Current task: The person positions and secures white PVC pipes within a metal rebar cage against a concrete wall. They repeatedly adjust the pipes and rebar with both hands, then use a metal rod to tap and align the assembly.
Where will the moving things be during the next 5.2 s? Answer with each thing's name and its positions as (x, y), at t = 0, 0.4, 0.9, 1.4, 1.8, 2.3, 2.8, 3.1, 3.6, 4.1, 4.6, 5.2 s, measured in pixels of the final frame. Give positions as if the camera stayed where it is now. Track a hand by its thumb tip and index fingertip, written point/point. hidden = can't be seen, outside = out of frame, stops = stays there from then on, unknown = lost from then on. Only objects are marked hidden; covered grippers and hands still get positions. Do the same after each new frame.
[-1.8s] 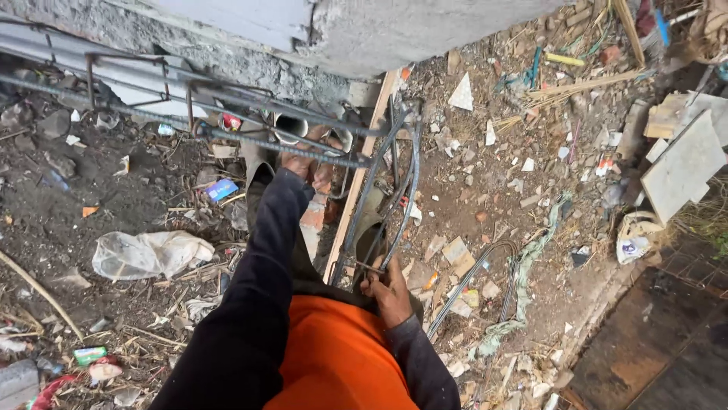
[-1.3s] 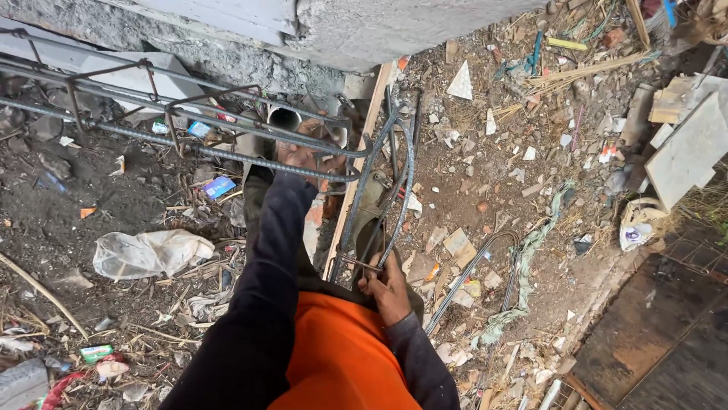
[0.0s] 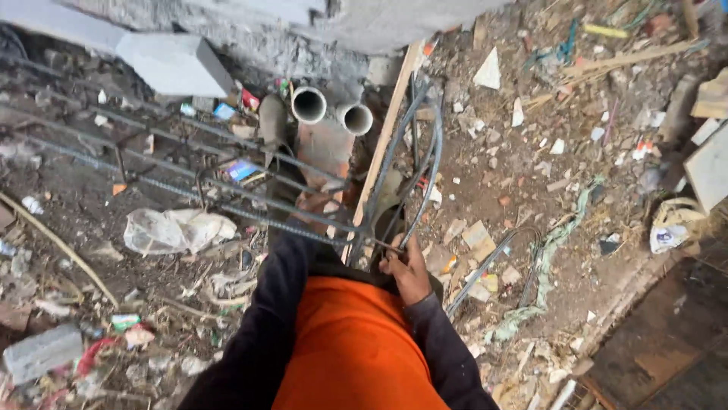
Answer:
long rebar cage with hooked ends: (159, 148) (158, 80) (156, 71) (160, 61) (172, 80) (174, 78) (169, 77) (169, 74) (176, 77) (176, 75) (193, 69) (207, 57)
rebar cage with curved bars: (392, 199) (399, 196) (391, 196) (393, 194) (390, 196) (389, 195) (388, 195) (385, 195) (379, 195) (374, 194) (378, 192) (373, 188)
left hand: (333, 196)/(332, 182) (353, 143)/(352, 126) (315, 121)/(332, 93) (350, 122)/(347, 105) (333, 105)/(344, 102) (342, 114)/(346, 101) (343, 115)/(344, 100) (340, 113)/(339, 98) (348, 120)/(349, 106) (343, 110)/(345, 95) (350, 115)/(348, 106) (365, 104)/(352, 75)
right hand: (391, 259)/(405, 225) (390, 260)/(397, 230) (385, 269)/(386, 241) (385, 270)/(389, 242) (384, 272)/(386, 254) (384, 268)/(386, 240) (378, 271)/(382, 236) (379, 268)/(388, 224) (371, 260)/(374, 244) (368, 272)/(372, 251) (366, 270)/(372, 247) (360, 270)/(363, 239)

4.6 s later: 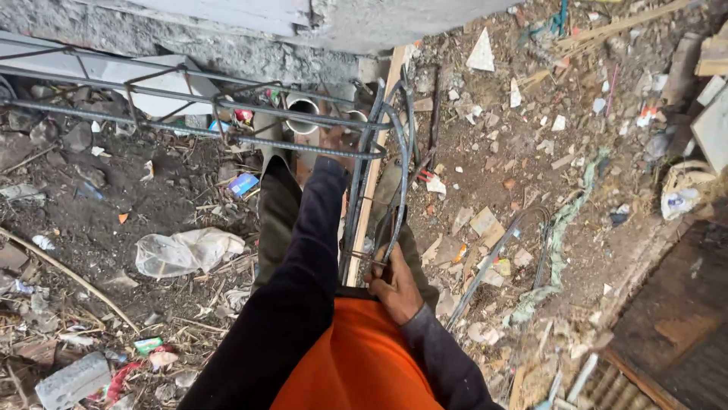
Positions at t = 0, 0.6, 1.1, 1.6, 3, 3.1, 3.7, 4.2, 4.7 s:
long rebar cage with hooked ends: (182, 100) (193, 90) (192, 100) (192, 102) (186, 86) (179, 88) (167, 88) (164, 90) (176, 87)
rebar cage with curved bars: (378, 205) (372, 201) (367, 204) (364, 199) (384, 180) (383, 181) (387, 179) (366, 185) (367, 179)
left hand: (343, 126)/(340, 117) (355, 116)/(339, 87) (354, 116)/(345, 95) (360, 119)/(355, 105) (319, 136)/(315, 133) (319, 130)/(317, 124) (305, 102)/(309, 81) (329, 90)/(330, 76) (356, 97)/(353, 94)
right hand: (374, 285)/(377, 262) (368, 285)/(368, 255) (362, 283)/(364, 259) (366, 283)/(365, 245) (367, 223)/(376, 213) (368, 223)/(378, 215) (372, 227)/(382, 218) (349, 230)/(357, 220) (357, 222)/(364, 217)

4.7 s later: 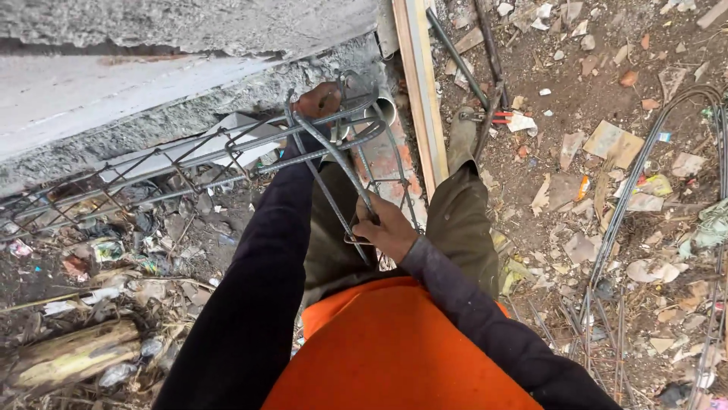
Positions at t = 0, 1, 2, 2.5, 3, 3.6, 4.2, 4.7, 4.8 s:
long rebar cage with hooked ends: (182, 162) (176, 163) (183, 151) (179, 155) (170, 158) (166, 159) (164, 162) (150, 160) (149, 155)
left hand: (337, 96)/(337, 91) (335, 94)/(333, 88) (341, 95)/(332, 86) (321, 97)/(325, 88) (320, 98)/(321, 90) (329, 103)/(324, 87) (341, 107)/(324, 87) (329, 107)/(306, 90) (322, 121)/(303, 107)
right hand: (357, 227)/(364, 220) (358, 208)/(364, 205) (365, 221)/(375, 219) (375, 217)/(382, 213) (374, 212)/(381, 210) (372, 215)/(375, 210) (370, 215)/(377, 211) (376, 212)/(380, 207) (377, 208)/(380, 206)

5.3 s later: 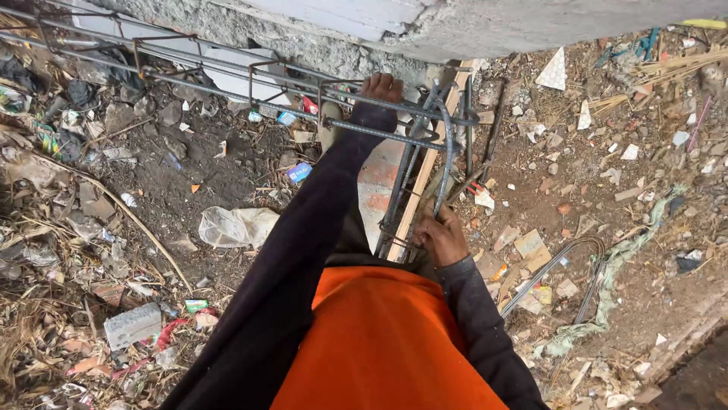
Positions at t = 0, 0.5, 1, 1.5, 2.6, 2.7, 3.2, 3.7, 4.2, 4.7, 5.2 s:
long rebar cage with hooked ends: (230, 74) (248, 81) (241, 72) (251, 74) (241, 85) (247, 80) (257, 83) (247, 78) (254, 80) (263, 83) (295, 80)
rebar cage with curved bars: (417, 184) (423, 189) (424, 180) (423, 178) (432, 179) (436, 176) (428, 178) (432, 178) (433, 184) (436, 183) (417, 179)
left hand: (396, 100)/(399, 89) (393, 98)/(389, 92) (400, 97)/(390, 81) (413, 109)/(397, 83) (387, 109)/(395, 91) (387, 113)/(393, 92) (402, 110)/(403, 78) (400, 108)/(401, 78) (394, 105)/(402, 81) (391, 105)/(395, 95) (410, 93)/(411, 96)
right hand: (422, 225)/(427, 219) (428, 224)/(433, 224) (427, 223)/(434, 223) (425, 221)/(431, 220) (417, 222)/(428, 223) (422, 223)/(435, 224) (417, 216)/(425, 223) (427, 213)/(430, 205) (427, 203)/(434, 210) (419, 203)/(426, 210) (454, 191)/(433, 182)

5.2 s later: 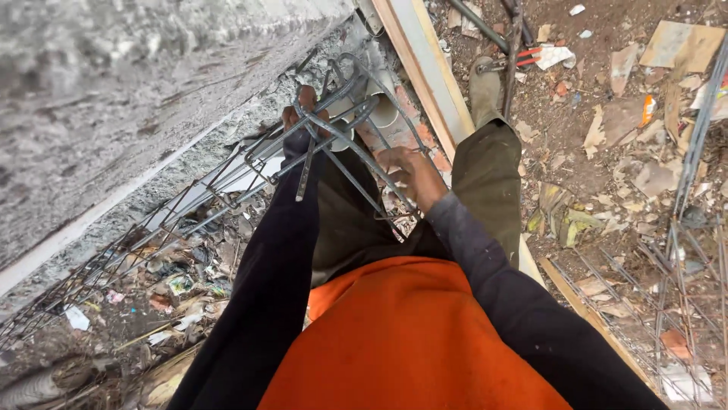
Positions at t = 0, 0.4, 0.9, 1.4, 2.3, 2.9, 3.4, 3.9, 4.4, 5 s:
long rebar cage with hooked ends: (199, 203) (190, 201) (190, 203) (207, 192) (216, 184) (295, 128) stops
rebar cage with curved bars: (366, 171) (357, 172) (357, 178) (374, 161) (374, 179) (363, 172) (368, 155) (370, 153) stops
left hand: (299, 111)/(303, 112) (284, 111)/(294, 119) (285, 113)/(296, 113) (309, 106)/(305, 93) (327, 132)/(318, 114) (399, 157)/(385, 142) (379, 114)/(367, 111) (382, 110)/(370, 103) (382, 116)/(370, 102) (387, 113)/(371, 96)
right hand: (406, 153)/(385, 158) (360, 156)/(372, 142) (374, 150)/(369, 149) (400, 132)/(402, 116) (373, 108)/(361, 93) (347, 58)/(349, 74) (337, 54)/(348, 75) (341, 48)/(353, 71) stops

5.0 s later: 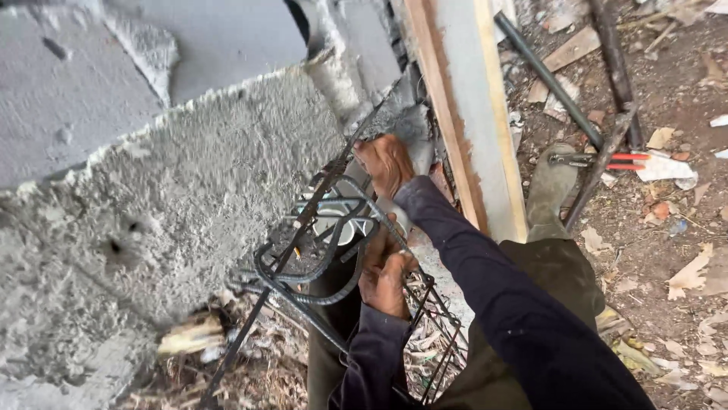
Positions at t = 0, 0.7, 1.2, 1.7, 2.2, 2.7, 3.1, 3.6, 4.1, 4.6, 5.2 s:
long rebar cage with hooked ends: (279, 245) (279, 245) (279, 245) (279, 245) (279, 245) (279, 245) (279, 245) (279, 245) (279, 245) (201, 254) (235, 233)
rebar cage with curved bars: (364, 302) (361, 306) (357, 325) (366, 322) (366, 314) (374, 294) (384, 286) (398, 295) (382, 289) (377, 320) (405, 303)
left hand: (402, 259)/(390, 222) (406, 272)/(386, 224) (410, 316)/(397, 278) (359, 359)/(345, 328) (376, 364)/(356, 348) (394, 343)/(368, 342) (395, 322)/(369, 319) (411, 311)/(382, 287) (410, 308)/(375, 274) (360, 254)/(374, 249) (290, 232)/(318, 207)
right hand: (361, 143)/(378, 171) (352, 163)/(373, 173) (435, 210)/(420, 205) (405, 268)/(407, 255) (408, 258)/(413, 257) (414, 233)/(426, 237) (421, 243)/(430, 235) (432, 273)/(437, 256) (406, 333)/(413, 310) (401, 278)/(390, 282) (417, 255)/(415, 254)

